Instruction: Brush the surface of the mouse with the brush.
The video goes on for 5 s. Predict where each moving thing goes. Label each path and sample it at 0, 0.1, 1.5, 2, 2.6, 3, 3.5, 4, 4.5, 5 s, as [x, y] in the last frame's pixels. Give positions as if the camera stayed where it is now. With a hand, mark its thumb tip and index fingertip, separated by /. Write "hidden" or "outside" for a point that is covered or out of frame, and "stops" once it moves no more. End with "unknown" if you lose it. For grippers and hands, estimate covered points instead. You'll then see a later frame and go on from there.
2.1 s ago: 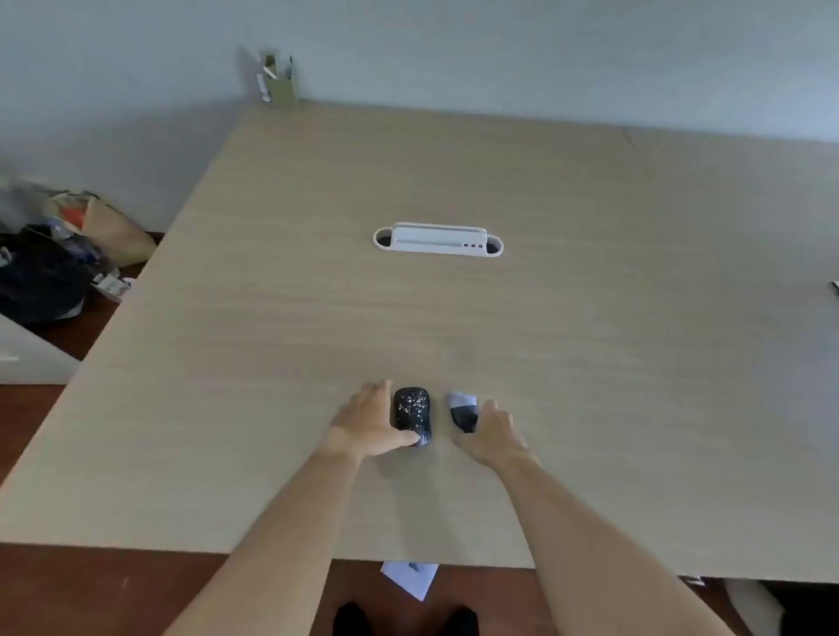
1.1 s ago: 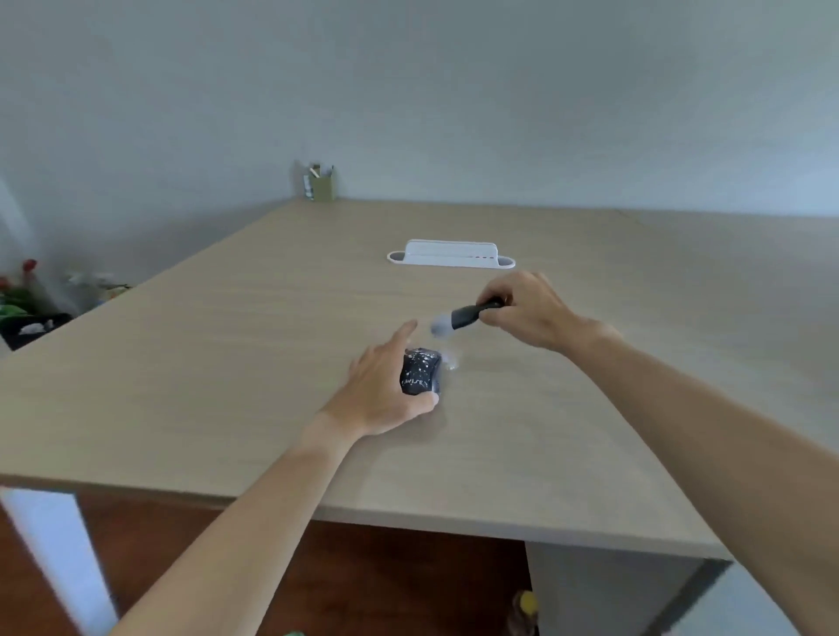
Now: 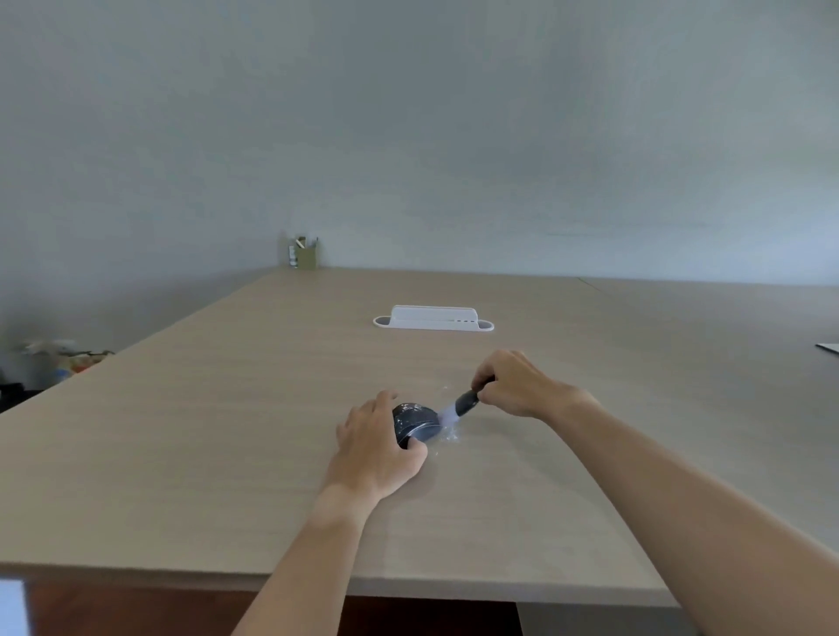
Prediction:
black-handled brush with pale bristles: [465, 403] [468, 394] [457, 391] [451, 396] [478, 417] [461, 411] [462, 399] [443, 384] [436, 388] [437, 400]
left hand: [409, 435]/[399, 390] [409, 433]/[402, 392] [403, 433]/[414, 398] [398, 431]/[416, 396] [392, 432]/[419, 396] [437, 426]/[423, 401] [425, 424]/[410, 386] [433, 434]/[408, 383] [439, 434]/[401, 377] [440, 433]/[400, 376]
right hand: [490, 391]/[473, 397] [495, 385]/[479, 393] [486, 384]/[468, 392] [476, 391]/[462, 397] [500, 402]/[491, 411] [489, 398]/[478, 407] [485, 382]/[482, 396] [471, 376]/[461, 384] [462, 384]/[452, 394] [462, 391]/[456, 402]

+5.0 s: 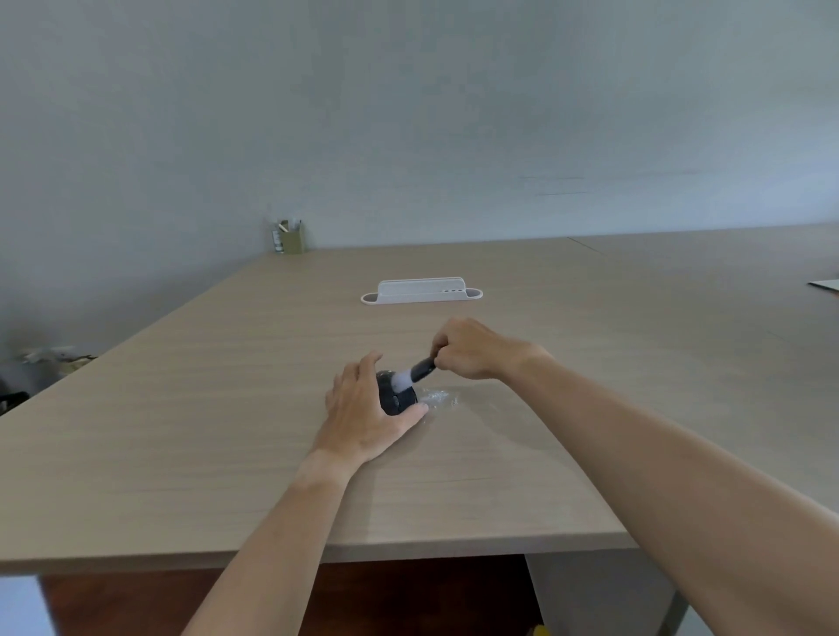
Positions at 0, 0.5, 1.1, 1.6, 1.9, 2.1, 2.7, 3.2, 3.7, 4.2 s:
black-handled brush with pale bristles: [421, 371] [432, 370] [406, 353] [406, 365] [411, 354] [424, 367] [421, 355] [388, 361] [413, 369] [448, 373]
left hand: [425, 403]/[383, 350] [417, 406]/[380, 351] [403, 410]/[379, 350] [405, 403]/[377, 353] [399, 408]/[380, 352] [395, 409]/[379, 354] [395, 408]/[378, 354] [401, 409]/[368, 343] [397, 409]/[370, 349] [394, 405]/[379, 351]
right hand: [444, 360]/[441, 371] [451, 356]/[449, 367] [434, 343]/[425, 355] [433, 354]/[419, 364] [437, 341]/[425, 351] [449, 351]/[440, 365] [448, 344]/[427, 352] [416, 348]/[406, 360] [440, 352]/[423, 366] [466, 355]/[454, 363]

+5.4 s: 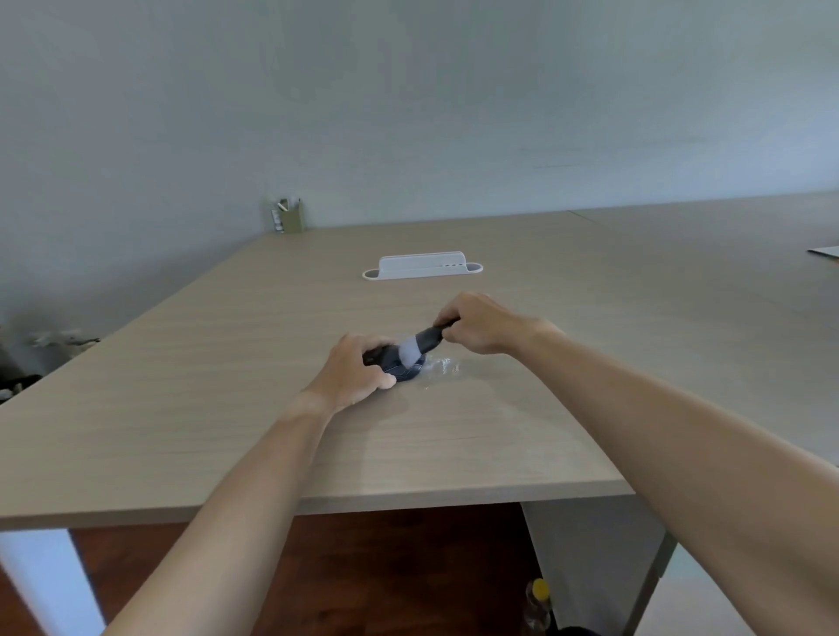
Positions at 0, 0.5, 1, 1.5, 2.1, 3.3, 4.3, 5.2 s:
black-handled brush with pale bristles: [427, 340] [447, 338] [435, 336] [424, 340] [450, 343] [435, 336] [411, 331] [426, 342]
left hand: [392, 382]/[402, 366] [386, 379]/[400, 347] [416, 371]/[407, 341] [426, 368]/[408, 351] [416, 376]/[400, 340] [421, 372]/[387, 326] [424, 371]/[391, 322] [418, 378]/[391, 322]
right hand: [456, 332]/[438, 343] [475, 328]/[457, 343] [466, 325]/[444, 336] [455, 330]/[433, 340] [476, 329]/[459, 339] [456, 324]/[449, 332] [443, 322]/[427, 335] [457, 333]/[439, 345]

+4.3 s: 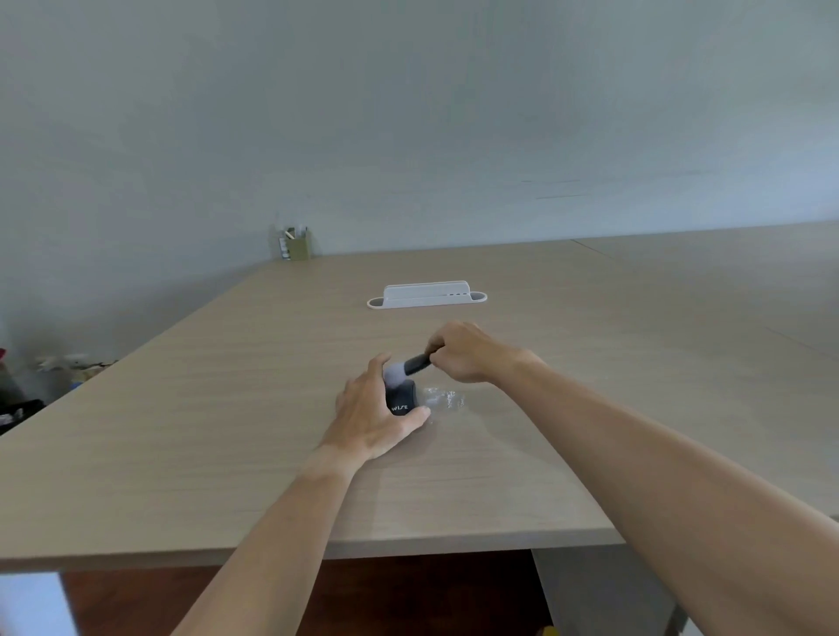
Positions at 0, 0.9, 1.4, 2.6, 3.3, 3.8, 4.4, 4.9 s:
black-handled brush with pale bristles: [416, 365] [430, 376] [437, 369] [435, 363] [423, 368] [428, 363] [414, 365] [425, 375]
left hand: [428, 406]/[395, 355] [422, 413]/[395, 354] [417, 417]/[394, 356] [410, 411]/[384, 353] [407, 412]/[383, 354] [407, 412]/[383, 354] [405, 411]/[386, 354] [387, 417]/[389, 354]
right hand: [448, 355]/[431, 368] [462, 366]/[443, 379] [469, 362]/[459, 370] [464, 351]/[455, 359] [458, 364]/[453, 371] [453, 352]/[445, 356] [445, 357]/[424, 366] [442, 365]/[439, 369]

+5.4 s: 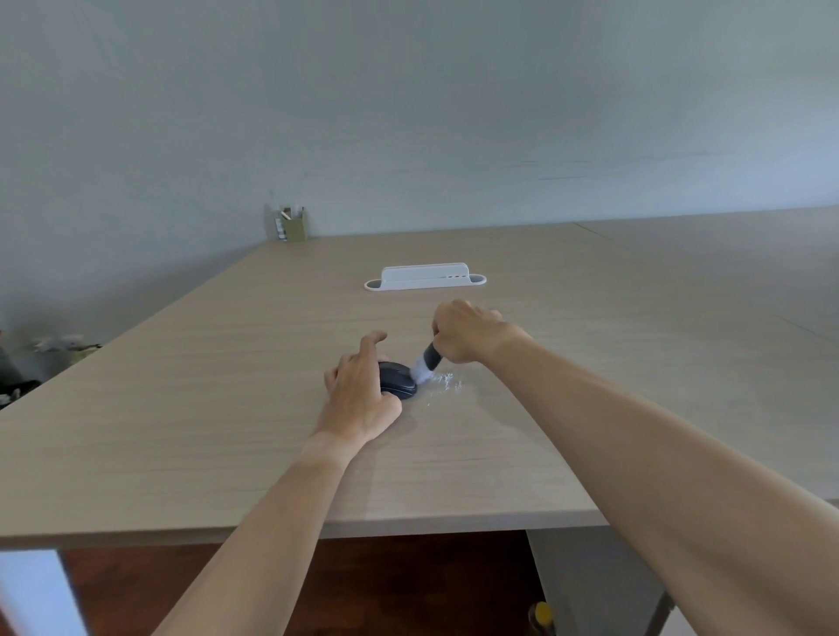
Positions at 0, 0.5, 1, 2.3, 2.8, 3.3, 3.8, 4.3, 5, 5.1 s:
black-handled brush with pale bristles: [431, 358] [423, 348] [409, 340] [412, 355] [417, 359] [424, 350] [415, 338] [399, 349] [401, 336] [392, 346]
left hand: [374, 400]/[383, 336] [375, 398]/[383, 338] [377, 393]/[385, 339] [377, 392]/[394, 358] [418, 385]/[397, 362] [404, 394]/[386, 338] [410, 387]/[378, 334] [413, 387]/[376, 330] stops
right hand: [445, 341]/[439, 343] [444, 334]/[434, 338] [439, 328]/[420, 339] [443, 344]/[419, 352] [444, 348]/[425, 354] [454, 342]/[448, 350] [447, 333]/[433, 345] [431, 343]/[423, 358] [433, 333]/[426, 340] [427, 342]/[420, 354]

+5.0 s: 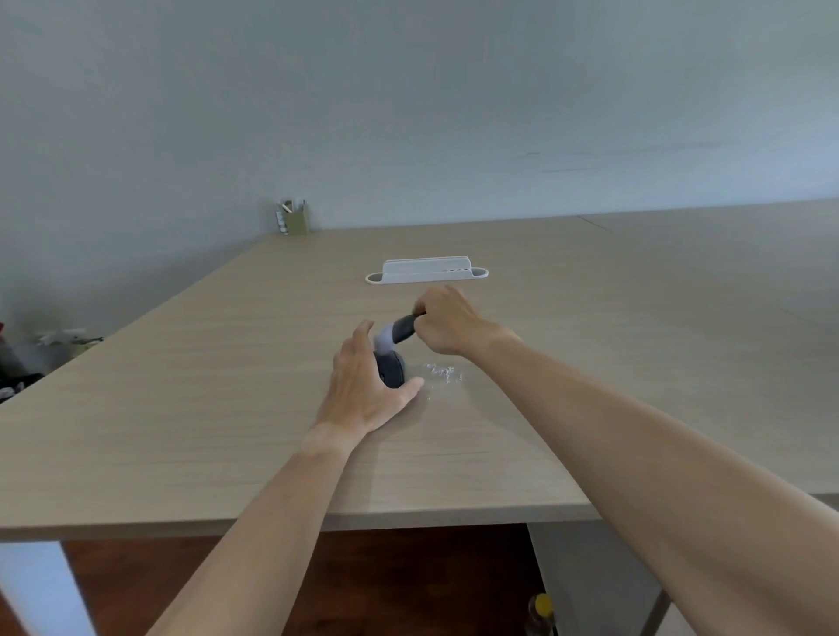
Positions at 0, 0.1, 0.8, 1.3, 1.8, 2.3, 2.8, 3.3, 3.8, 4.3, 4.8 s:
black-handled brush with pale bristles: [402, 329] [393, 339] [417, 330] [401, 347] [409, 351] [415, 335] [416, 327] [408, 339] [405, 351] [419, 349] [422, 346]
left hand: [420, 381]/[371, 322] [416, 383]/[372, 323] [399, 384]/[373, 322] [399, 386]/[377, 324] [397, 389]/[376, 327] [400, 389]/[381, 328] [398, 386]/[383, 327] [394, 388]/[381, 328] [391, 389]/[383, 327] [374, 389]/[381, 328] [423, 373]/[378, 326]
right hand: [434, 326]/[427, 333] [428, 335]/[421, 347] [445, 323]/[441, 334] [429, 336]/[408, 345] [441, 341]/[416, 354] [450, 333]/[443, 339] [445, 324]/[442, 334] [436, 327]/[419, 338] [430, 339]/[417, 349] [445, 347]/[442, 354] [455, 341]/[445, 351]

